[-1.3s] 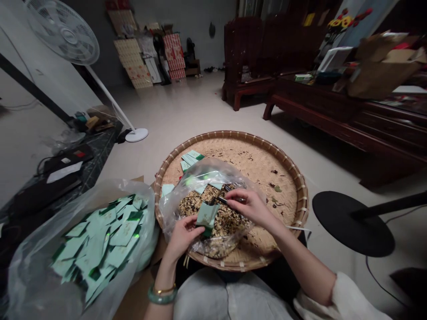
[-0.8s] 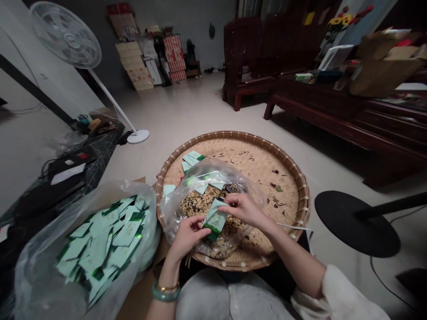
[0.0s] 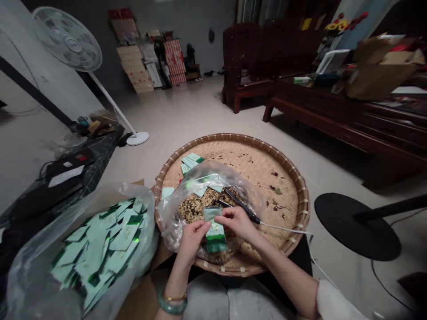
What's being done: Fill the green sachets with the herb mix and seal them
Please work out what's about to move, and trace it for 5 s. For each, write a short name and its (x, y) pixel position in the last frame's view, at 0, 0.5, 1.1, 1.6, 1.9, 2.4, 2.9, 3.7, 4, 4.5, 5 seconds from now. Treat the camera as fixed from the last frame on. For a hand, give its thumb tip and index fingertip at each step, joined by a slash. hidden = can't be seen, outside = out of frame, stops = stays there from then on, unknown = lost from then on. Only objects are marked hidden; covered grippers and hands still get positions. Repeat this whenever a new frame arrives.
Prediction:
green sachet: (215, 229) (215, 234) (212, 228) (208, 231) (213, 234) (214, 238) (213, 235) (209, 230) (210, 233) (210, 232) (217, 241)
black handheld heat sealer: (242, 207) (242, 207) (236, 207) (235, 200) (225, 219) (225, 216) (226, 214) (231, 205) (224, 214) (237, 206) (245, 214)
left hand: (214, 224)/(214, 229) (218, 225)/(218, 227) (218, 225)/(218, 224) (218, 229)/(213, 221) (224, 234)/(218, 224) (214, 221)/(217, 232) (212, 219)/(216, 228) (208, 218)/(211, 228) (211, 218)/(215, 227) (207, 221)/(212, 229) (216, 227)/(215, 239)
right hand: (214, 218)/(223, 226) (214, 216)/(220, 221) (226, 201)/(224, 202) (236, 207)/(234, 195) (226, 225)/(220, 215) (224, 219)/(219, 216) (226, 218)/(221, 216) (231, 209)/(226, 208) (225, 218)/(221, 218) (240, 212)/(238, 202) (211, 211)/(214, 219)

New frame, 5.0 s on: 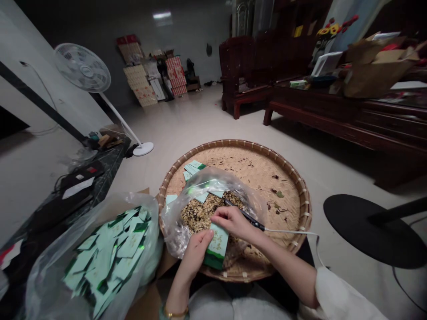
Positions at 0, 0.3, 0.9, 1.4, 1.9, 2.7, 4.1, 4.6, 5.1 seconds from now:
green sachet: hidden hidden (211, 193) (204, 220) (204, 228) (203, 238) (206, 239) (205, 244) (204, 239)
green sachet: hidden hidden hidden hidden (214, 229) (216, 196) stops
left hand: (215, 231)/(215, 244) (130, 241)/(156, 216) (174, 212)/(168, 200) (204, 227)/(201, 213) (199, 228)/(197, 226) (201, 232)/(200, 232) (203, 236)/(203, 235) (203, 236)/(200, 226) (201, 237)/(201, 225)
right hand: (210, 216)/(214, 224) (209, 201)/(208, 200) (203, 200)/(203, 197) (214, 227)/(208, 226) (221, 217)/(215, 215) (209, 224)/(199, 212) (213, 228)/(207, 216) (211, 235)/(201, 223) (211, 231)/(203, 220)

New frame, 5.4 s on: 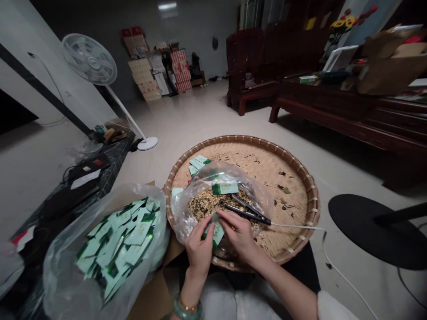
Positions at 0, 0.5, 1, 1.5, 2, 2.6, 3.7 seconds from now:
left hand: (212, 225)/(212, 217) (213, 227)/(216, 218) (213, 223)/(211, 215) (214, 222)/(213, 217) (213, 225)/(216, 217) (212, 227)/(215, 220) (215, 221)/(221, 221)
right hand: (221, 220)/(214, 211) (222, 217)/(219, 213) (222, 220)/(217, 215) (222, 220)/(216, 218) (220, 219)/(218, 218) (220, 221)/(218, 222) (214, 228)/(218, 236)

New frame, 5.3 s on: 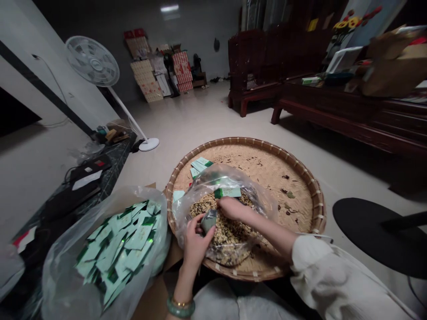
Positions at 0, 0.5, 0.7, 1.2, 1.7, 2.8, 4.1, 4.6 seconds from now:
green sachet: (208, 222) (190, 215) (190, 217) (191, 225) (193, 227) stops
left hand: (211, 226)/(204, 215) (195, 217)/(187, 207) (194, 219)/(188, 211) (195, 228)/(187, 219) (197, 232)/(189, 222) stops

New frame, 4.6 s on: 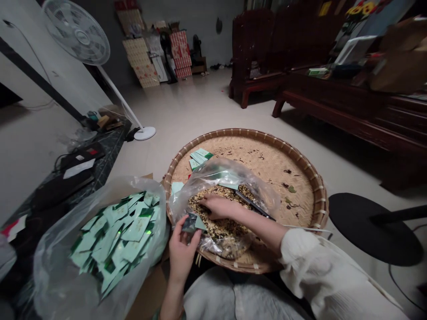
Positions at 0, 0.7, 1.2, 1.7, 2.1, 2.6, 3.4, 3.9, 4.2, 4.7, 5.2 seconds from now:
green sachet: (193, 224) (195, 224) (195, 224) (209, 215) (216, 212) (214, 215) (193, 216) (197, 216) (207, 215) (212, 216) (212, 217)
left hand: (198, 229)/(189, 217) (200, 229)/(191, 217) (202, 229)/(191, 217) (214, 220)/(207, 206) (219, 218)/(214, 203) (220, 219)/(213, 205) (199, 219)/(190, 204) (203, 221)/(195, 205) (210, 220)/(204, 204) (214, 219)/(210, 202) (213, 222)/(205, 203)
right hand: (211, 216)/(202, 207) (218, 214)/(206, 201) (217, 216)/(209, 213) (224, 198)/(223, 195) (220, 196)/(218, 192) (226, 210)/(213, 206) (215, 215)/(210, 207) (217, 211)/(210, 208) (225, 208)/(219, 204) (221, 209)/(209, 203) (224, 211)/(215, 201)

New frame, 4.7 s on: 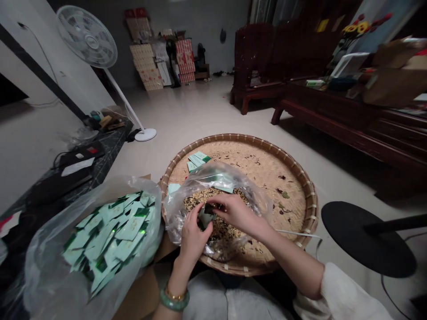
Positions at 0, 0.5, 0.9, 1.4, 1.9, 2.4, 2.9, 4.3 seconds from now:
green sachet: (206, 218) (205, 218) (205, 219) (202, 228) (212, 222) (209, 220) (214, 221) (213, 232)
left hand: (207, 221)/(204, 203) (206, 224)/(200, 205) (204, 225)/(200, 206) (204, 228)/(201, 210) (211, 233)/(202, 207) (212, 234)/(208, 222) (215, 236)/(211, 225) (217, 233)/(219, 219)
right hand: (214, 211)/(203, 204) (217, 212)/(208, 202) (208, 214)/(203, 209) (216, 213)/(210, 211) (213, 210)/(208, 211) (218, 210)/(216, 207) (220, 210)/(227, 218) (228, 235)/(223, 236)

